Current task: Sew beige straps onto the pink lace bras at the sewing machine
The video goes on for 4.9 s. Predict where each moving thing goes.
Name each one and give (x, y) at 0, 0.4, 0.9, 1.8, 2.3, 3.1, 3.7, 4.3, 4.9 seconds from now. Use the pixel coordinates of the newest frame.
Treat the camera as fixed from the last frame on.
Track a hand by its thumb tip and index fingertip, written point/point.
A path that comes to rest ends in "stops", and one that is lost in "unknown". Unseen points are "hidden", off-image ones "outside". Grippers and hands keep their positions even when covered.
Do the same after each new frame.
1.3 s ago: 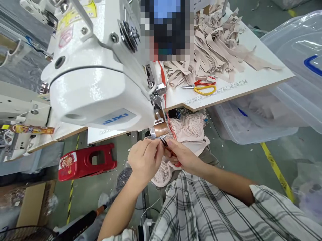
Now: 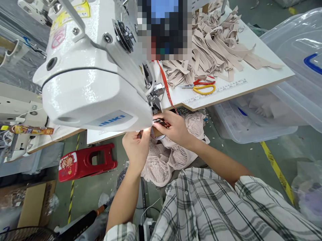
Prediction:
red and black thread snips: (162, 123) (160, 129) (213, 134) (204, 120) hidden hidden hidden hidden hidden
right hand: (154, 123)/(150, 119) (156, 123)/(152, 127) (193, 136)/(203, 137) (199, 124)/(199, 119) (200, 129)/(200, 124) (197, 130)/(196, 125) (166, 125)/(158, 122) (155, 118)/(158, 124) (187, 57)/(187, 61)

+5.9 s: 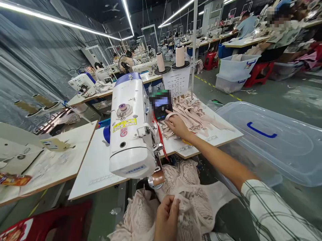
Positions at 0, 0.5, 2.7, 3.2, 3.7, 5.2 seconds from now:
pink lace bra: (190, 199) (180, 191) (167, 224) (166, 221) (172, 203) (171, 196)
beige strap: (171, 116) (168, 115) hidden hidden hidden (159, 180)
left hand: (176, 197)/(178, 206) (162, 192)/(166, 183) (154, 184)/(159, 179) (155, 183)/(159, 179) (155, 184)/(159, 180) (151, 186)/(155, 183)

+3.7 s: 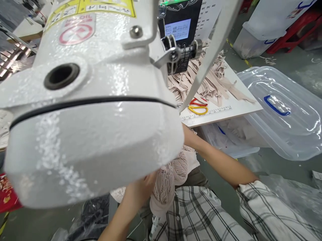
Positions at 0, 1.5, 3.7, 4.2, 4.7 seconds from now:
pink lace bra: (172, 174) (174, 167) (172, 165) (163, 173) (158, 174)
left hand: (157, 160)/(161, 153) (151, 161)/(155, 156) (138, 157)/(139, 150) (146, 156)/(146, 161) (142, 157)/(142, 159)
right hand: (157, 131)/(164, 131) (157, 130)/(157, 129) unknown

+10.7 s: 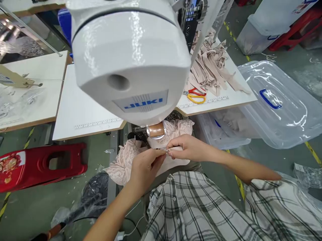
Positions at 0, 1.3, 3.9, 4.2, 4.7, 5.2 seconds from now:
pink lace bra: (174, 142) (165, 146) (176, 138) (176, 139) (177, 143) (154, 159)
beige strap: (171, 150) (158, 131) hidden hidden (163, 136) (133, 149)
left hand: (163, 154)/(166, 155) (144, 140)/(155, 134) (153, 136)/(155, 130) (150, 137)/(151, 133) (160, 148)/(162, 154) (129, 158)/(133, 162)
right hand: (171, 153)/(171, 158) (160, 128)/(161, 134) (162, 121)/(153, 114) (160, 121)/(153, 115) (169, 157)/(172, 160) (133, 148)/(138, 150)

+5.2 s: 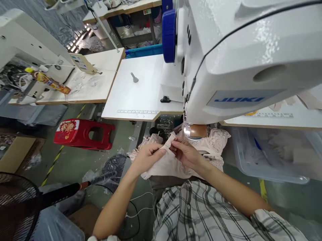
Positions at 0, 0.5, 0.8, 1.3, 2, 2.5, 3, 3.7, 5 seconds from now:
red and yellow scissors: (251, 113) (251, 113) (251, 113) (243, 100) (223, 167) (207, 164) (202, 163) (223, 156) (260, 97)
pink lace bra: (189, 157) (200, 152) (205, 150) (214, 151) (203, 152) (199, 151) (201, 150) (201, 153) (222, 144)
beige strap: (169, 141) (171, 137) (184, 146) (189, 142) (188, 150) (187, 148) (186, 143) (179, 135) hidden
left hand: (165, 149)/(166, 153) (178, 143)/(181, 146) (184, 147)/(187, 147) (193, 146)/(187, 155) (189, 142)/(189, 146) (186, 148)/(188, 152) (188, 144)/(188, 150) (177, 141)/(179, 141) (200, 139)/(201, 134)
right hand: (171, 141)/(172, 144) (186, 152)/(184, 151) (186, 146)/(182, 142) (248, 109)/(235, 106) (227, 173)/(219, 160) (210, 166)/(203, 157) (202, 169)/(199, 155) (220, 155)/(216, 148) (212, 120)/(213, 121)

